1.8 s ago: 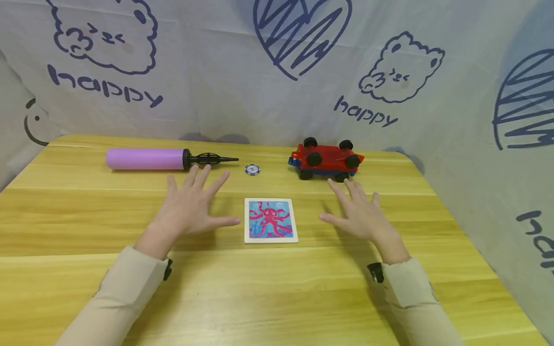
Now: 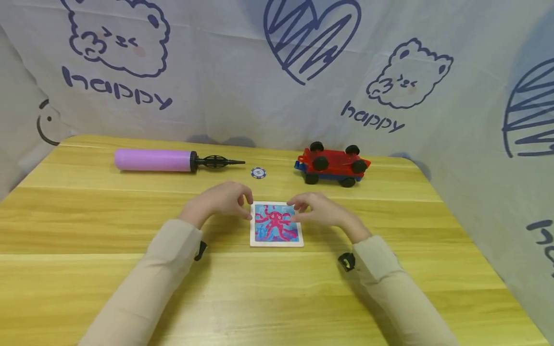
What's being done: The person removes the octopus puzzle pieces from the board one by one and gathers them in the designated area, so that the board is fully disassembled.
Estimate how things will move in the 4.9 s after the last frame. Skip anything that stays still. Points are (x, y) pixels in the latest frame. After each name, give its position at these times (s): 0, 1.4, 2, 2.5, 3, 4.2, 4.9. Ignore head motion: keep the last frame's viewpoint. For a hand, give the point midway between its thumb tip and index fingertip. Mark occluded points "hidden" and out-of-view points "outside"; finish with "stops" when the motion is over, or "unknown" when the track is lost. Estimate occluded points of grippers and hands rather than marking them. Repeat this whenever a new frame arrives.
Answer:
right hand: (286, 211) (266, 210) (263, 211) stops

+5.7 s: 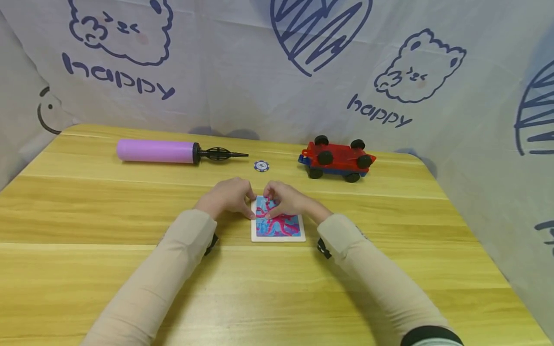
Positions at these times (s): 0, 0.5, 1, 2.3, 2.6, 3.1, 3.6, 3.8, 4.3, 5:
blue and pink jigsaw piece: (263, 205) (262, 203) (263, 202) (298, 192) (306, 192) stops
right hand: (264, 204) (263, 203) (265, 197) (299, 186) (307, 187) (309, 191) (308, 191) (308, 190) (299, 188) (278, 194)

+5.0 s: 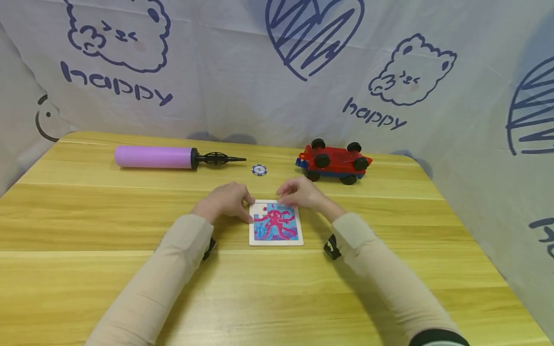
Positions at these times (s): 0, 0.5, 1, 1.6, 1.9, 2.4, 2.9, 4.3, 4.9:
blue and pink jigsaw piece: (274, 208) (274, 208) (274, 208) (272, 207) (273, 207) (273, 206) (275, 204) (308, 198) (321, 196)
right hand: (276, 197) (267, 206) (265, 208) (266, 209) (265, 209) (265, 208) (266, 206) (302, 196) (320, 192)

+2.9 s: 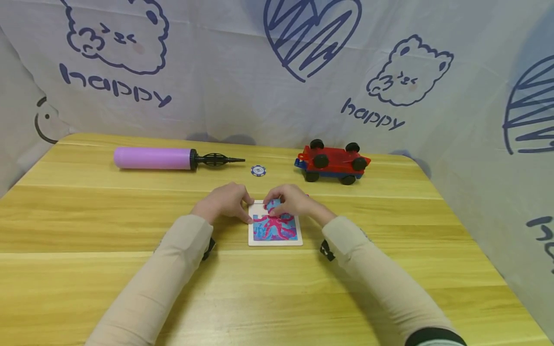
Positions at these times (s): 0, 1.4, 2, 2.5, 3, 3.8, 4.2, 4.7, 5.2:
blue and pink jigsaw piece: (274, 205) (306, 198) (320, 196) (321, 196) (319, 197) stops
right hand: (265, 207) (301, 196) (319, 192) (320, 193) (319, 195) (310, 193) (300, 193) (287, 202) (282, 209)

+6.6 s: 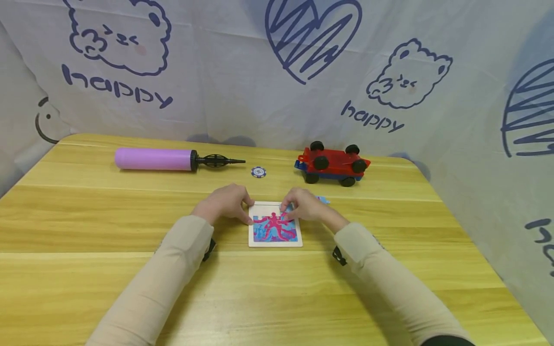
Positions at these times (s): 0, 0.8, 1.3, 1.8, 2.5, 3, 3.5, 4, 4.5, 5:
blue and pink jigsaw piece: (288, 210) (289, 205) (300, 202) (315, 198) (333, 198) (339, 200) stops
right hand: (281, 213) (282, 205) (292, 202) (309, 196) (332, 192) (337, 194) (336, 196) (334, 195) (320, 193) (302, 194)

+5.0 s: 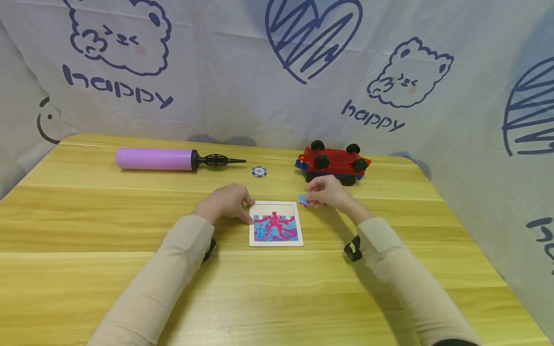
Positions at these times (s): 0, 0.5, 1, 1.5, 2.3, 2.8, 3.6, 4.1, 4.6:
blue and pink jigsaw piece: (261, 221) (261, 221) (261, 221) (261, 221) (261, 221) (262, 220) (263, 221) (277, 210) (300, 206)
right hand: (303, 193) (283, 200) (267, 213) (263, 220) (262, 223) (264, 224) (265, 221) (278, 204) (301, 201)

